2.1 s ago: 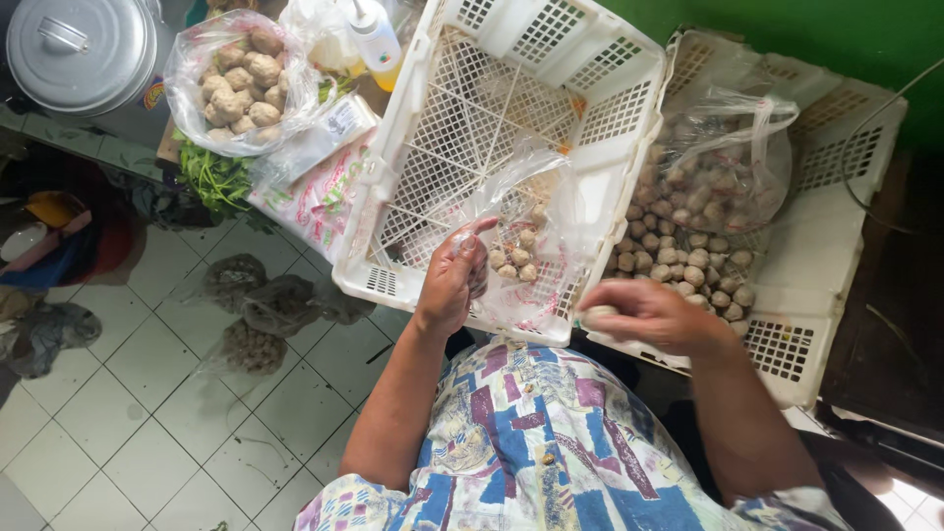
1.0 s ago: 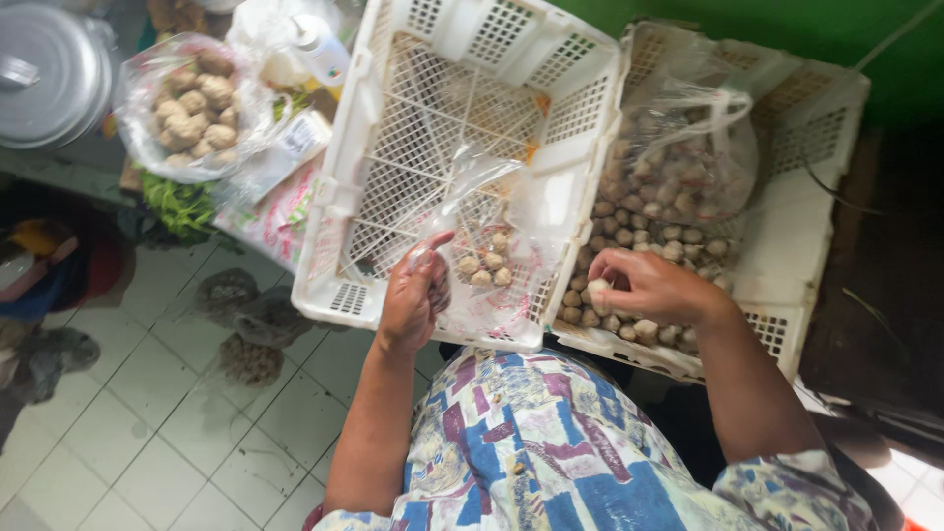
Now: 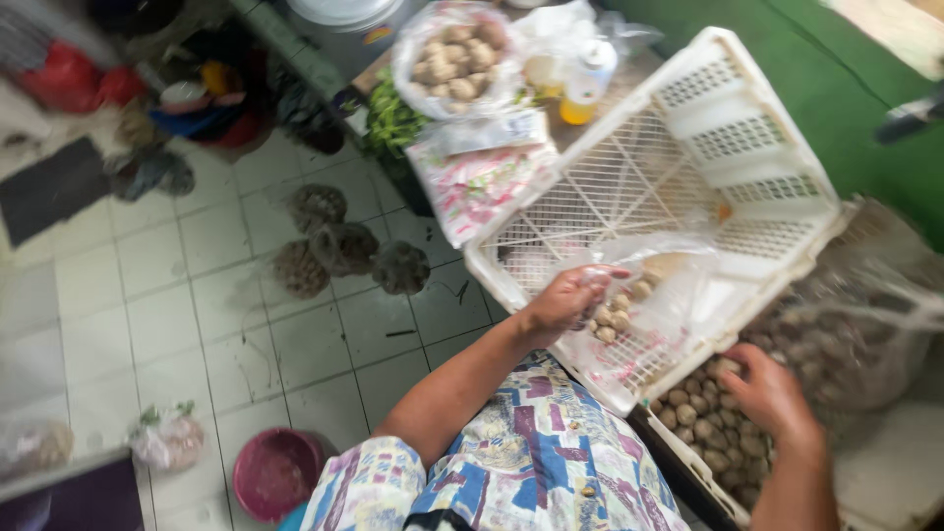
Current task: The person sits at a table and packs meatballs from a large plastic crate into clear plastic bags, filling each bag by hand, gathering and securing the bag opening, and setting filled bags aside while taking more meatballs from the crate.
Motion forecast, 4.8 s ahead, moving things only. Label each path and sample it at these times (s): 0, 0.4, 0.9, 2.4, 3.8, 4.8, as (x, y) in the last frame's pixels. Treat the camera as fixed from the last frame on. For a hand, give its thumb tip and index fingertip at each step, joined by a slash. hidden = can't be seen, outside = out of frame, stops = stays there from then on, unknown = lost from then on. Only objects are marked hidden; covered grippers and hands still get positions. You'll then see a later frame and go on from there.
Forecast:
left hand: (605, 287)/(629, 276) (617, 277)/(638, 272) (617, 275)/(636, 271) (609, 280)/(630, 280) (577, 266)/(599, 264) (580, 275)/(602, 272)
right hand: (716, 368)/(723, 344) (638, 346)/(639, 316) (705, 380)/(739, 357) (605, 353)/(615, 347) (752, 395)/(763, 383) (698, 362)/(688, 357)

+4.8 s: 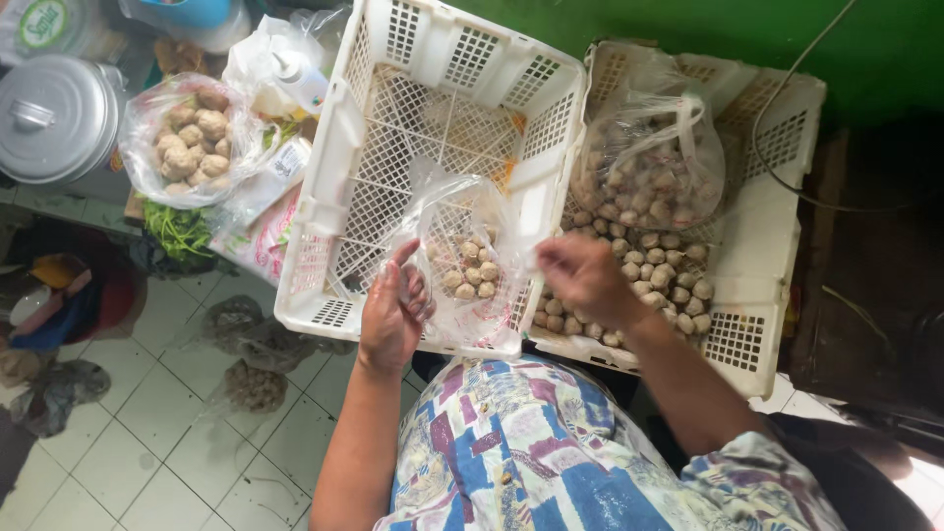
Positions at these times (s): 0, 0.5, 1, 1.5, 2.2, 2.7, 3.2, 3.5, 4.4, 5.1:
left hand: (390, 262)/(416, 244) (395, 259)/(423, 242) (402, 258)/(429, 240) (403, 261)/(431, 242) stops
right hand: (541, 265)/(535, 266) (560, 235)/(560, 209) (591, 274)/(591, 257) (501, 307)/(493, 279) (571, 261)/(566, 247) (532, 255)/(525, 246) (594, 258)/(566, 237) (592, 258)/(593, 241) (589, 260)/(574, 244) (502, 279)/(493, 252)

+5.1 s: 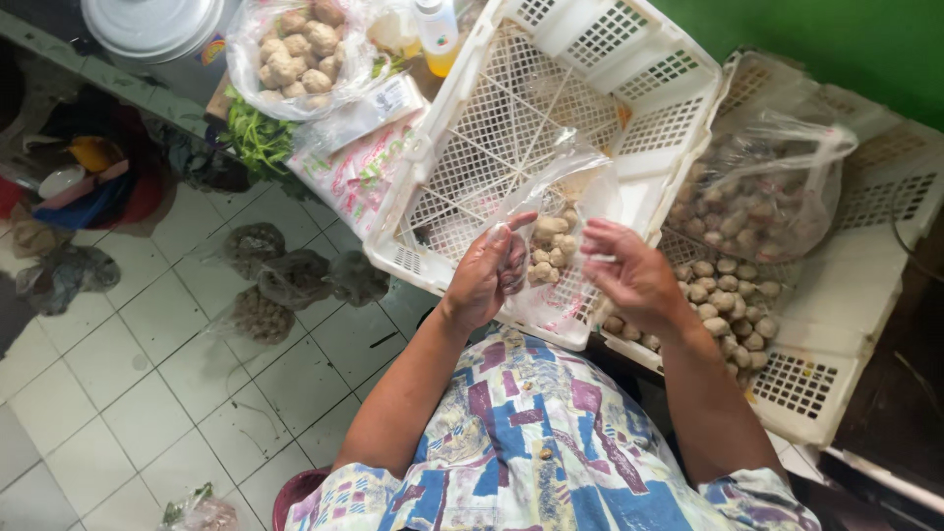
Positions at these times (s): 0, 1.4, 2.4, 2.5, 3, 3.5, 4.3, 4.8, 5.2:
left hand: (504, 228)/(535, 217) (507, 225)/(535, 215) (494, 234)/(514, 223) (498, 233)/(516, 221) (524, 251)/(531, 214) (514, 248)/(527, 226) (511, 238)/(530, 220) stops
right hand: (590, 269)/(588, 240) (553, 257)/(556, 233) (722, 313)/(708, 297) (728, 317)/(712, 302) (640, 333)/(622, 308) (708, 244)/(714, 229) (640, 335)/(629, 317) (701, 227)/(704, 219) (624, 256)/(634, 239)

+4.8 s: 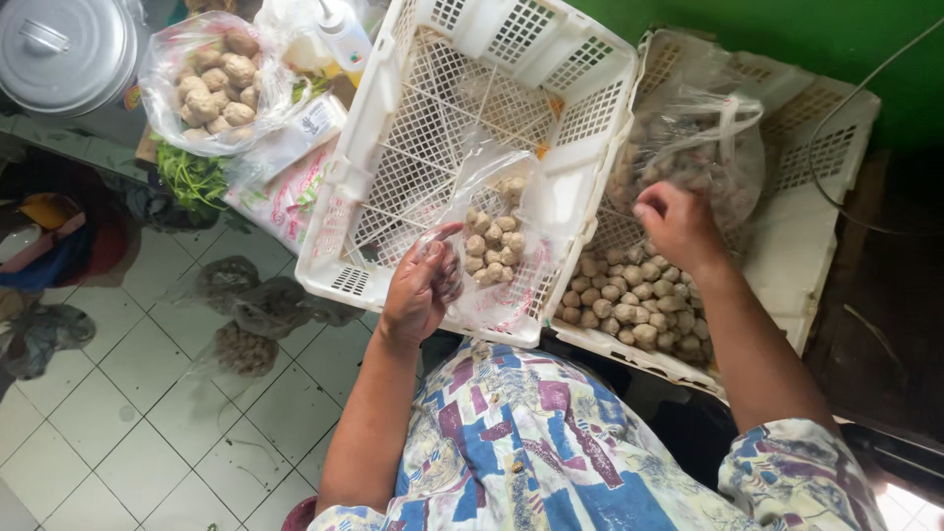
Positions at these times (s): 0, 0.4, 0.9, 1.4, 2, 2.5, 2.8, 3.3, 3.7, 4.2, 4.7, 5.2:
left hand: (439, 246)/(460, 226) (441, 242)/(461, 223) (442, 240)/(462, 217) (437, 243)/(458, 221) (436, 237)/(460, 216) (436, 241)/(458, 220) (437, 238)/(460, 217) (442, 238)/(462, 214) (435, 240)/(458, 219) (427, 236)/(449, 214) (446, 235)/(469, 215) (460, 228)/(481, 210)
right hand: (637, 206)/(640, 197) (571, 243)/(580, 226) (565, 282)/(544, 278) (597, 255)/(602, 229) (581, 305)/(561, 294) (610, 250)/(610, 227) (618, 244)/(603, 225) (530, 272)/(518, 253) (608, 229)/(610, 208) (609, 238)/(606, 219) (522, 281)/(519, 246) (520, 275)/(526, 251)

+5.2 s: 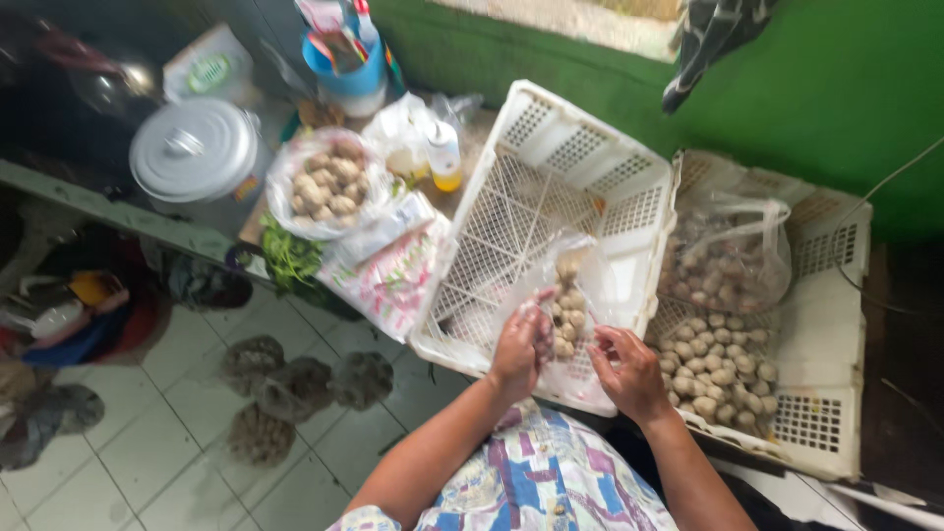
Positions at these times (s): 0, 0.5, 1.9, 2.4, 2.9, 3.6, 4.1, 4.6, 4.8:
small meatball: hidden hidden hidden hidden hidden hidden hidden (676, 345) (611, 368)
left hand: (536, 309)/(551, 294) (546, 303)/(564, 291) (509, 313)/(525, 296) (508, 316)/(524, 300) (514, 314)/(532, 299) (513, 313)/(532, 297) stops
right hand: (591, 352)/(596, 330) (585, 348)/(594, 330) (678, 364)/(663, 342) (670, 295)/(668, 285) (680, 333)/(672, 332) (642, 306)/(638, 294) (667, 344)/(655, 336) (667, 332)/(652, 332) (611, 363)/(599, 362)

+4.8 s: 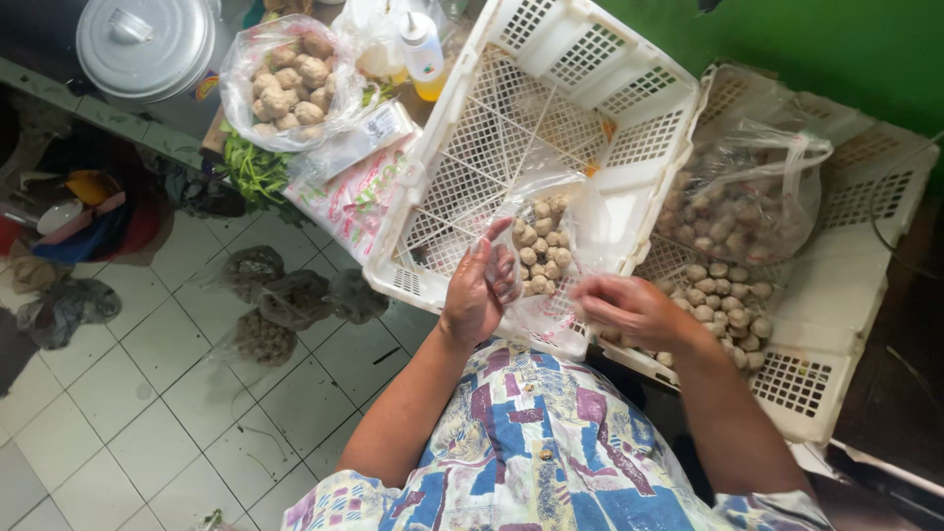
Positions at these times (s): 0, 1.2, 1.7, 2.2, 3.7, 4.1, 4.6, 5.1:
left hand: (483, 239)/(509, 220) (482, 245)/(506, 226) (489, 244)/(513, 228) (489, 237)/(514, 221) (484, 235)/(510, 218) (494, 237)/(521, 222) (504, 247)/(530, 233) (489, 241)/(514, 227)
right hand: (586, 305)/(575, 303) (632, 345)/(627, 286) (692, 320)/(677, 293) (680, 306)/(687, 282) (661, 312)/(645, 303) (601, 278)/(608, 258) (601, 308)/(614, 295) (632, 293)/(637, 283)

